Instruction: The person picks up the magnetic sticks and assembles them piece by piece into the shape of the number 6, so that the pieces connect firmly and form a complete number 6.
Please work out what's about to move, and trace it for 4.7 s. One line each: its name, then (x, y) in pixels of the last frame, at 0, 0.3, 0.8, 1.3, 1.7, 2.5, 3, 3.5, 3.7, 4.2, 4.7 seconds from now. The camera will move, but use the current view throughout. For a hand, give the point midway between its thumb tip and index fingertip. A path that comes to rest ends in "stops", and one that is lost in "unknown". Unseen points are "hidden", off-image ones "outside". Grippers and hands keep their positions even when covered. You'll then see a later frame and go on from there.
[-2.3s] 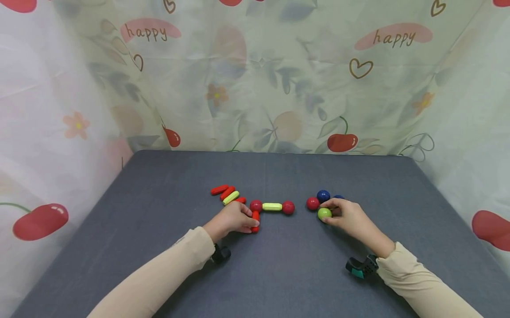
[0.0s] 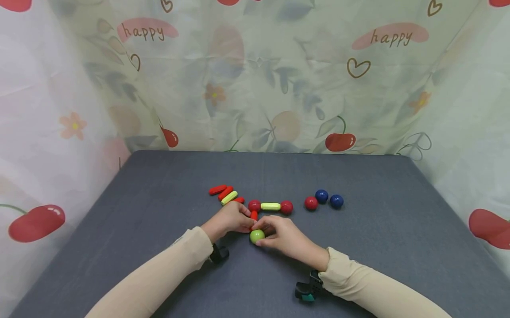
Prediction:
left hand: (254, 218) (254, 218) (253, 218) (253, 218) (254, 217) (254, 217) (251, 212) (234, 189) (229, 186) (233, 197) (237, 201)

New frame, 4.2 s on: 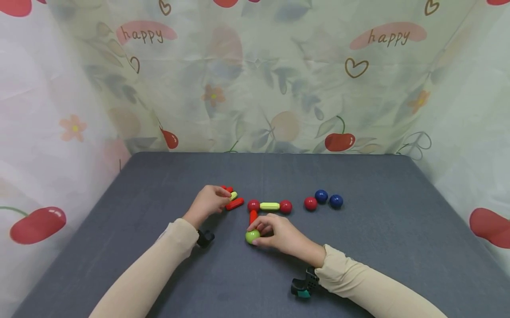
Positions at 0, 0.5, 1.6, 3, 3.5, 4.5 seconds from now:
red magnetic stick: (235, 204) (237, 203) (240, 209) (252, 257) stops
left hand: (232, 197) (237, 202) (243, 208) (254, 251) stops
right hand: (251, 234) (251, 234) (251, 234) (251, 231) (251, 231) (288, 193)

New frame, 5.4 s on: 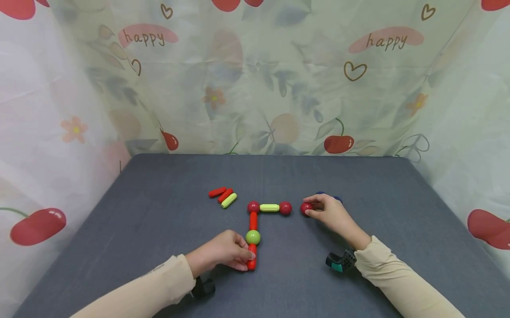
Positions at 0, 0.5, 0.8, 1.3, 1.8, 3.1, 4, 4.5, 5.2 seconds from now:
red magnetic ball: (307, 208) (306, 210) (304, 208) (288, 218) (266, 251) (253, 277) stops
left hand: (253, 253) (253, 253) (253, 253) (253, 253) (254, 252) (253, 251) (253, 251) (244, 231) (214, 187)
right hand: (303, 204) (303, 206) (300, 205) (286, 216) (264, 246) (251, 271) stops

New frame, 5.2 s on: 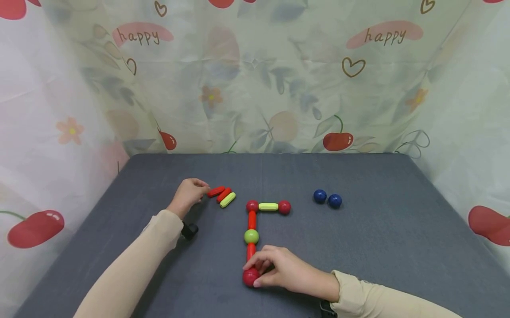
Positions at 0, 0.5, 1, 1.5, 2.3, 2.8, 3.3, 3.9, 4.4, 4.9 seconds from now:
red magnetic stick: (216, 192) (216, 191) (216, 188) (241, 189) (276, 232) (277, 235) stops
left hand: (213, 187) (215, 191) (215, 189) (239, 190) (271, 230) (272, 233) (272, 233) (265, 217) (254, 229) (255, 231)

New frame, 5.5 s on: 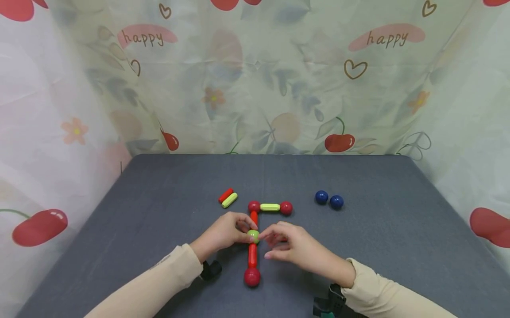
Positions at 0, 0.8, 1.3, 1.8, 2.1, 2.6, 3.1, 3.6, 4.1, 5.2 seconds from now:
left hand: (256, 231) (256, 232) (256, 232) (256, 232) (256, 232) (256, 232) (256, 232) (256, 232) (256, 231) (224, 194)
right hand: (262, 245) (274, 232) (271, 233) (268, 234) (268, 234) (275, 234) stops

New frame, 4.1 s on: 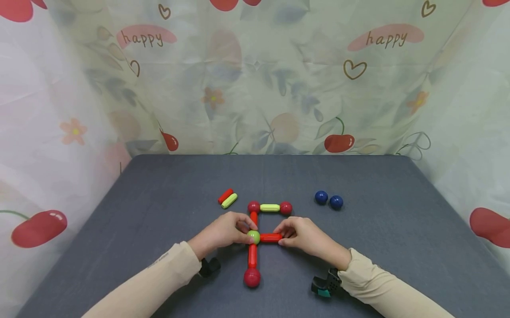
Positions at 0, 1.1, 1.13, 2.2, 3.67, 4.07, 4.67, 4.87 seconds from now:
red magnetic stick: (226, 195) (226, 195) (226, 195) (226, 189) (283, 273) stops
left hand: (256, 231) (224, 195) (224, 195) (225, 190) (280, 269) (280, 271) (280, 263) (272, 238)

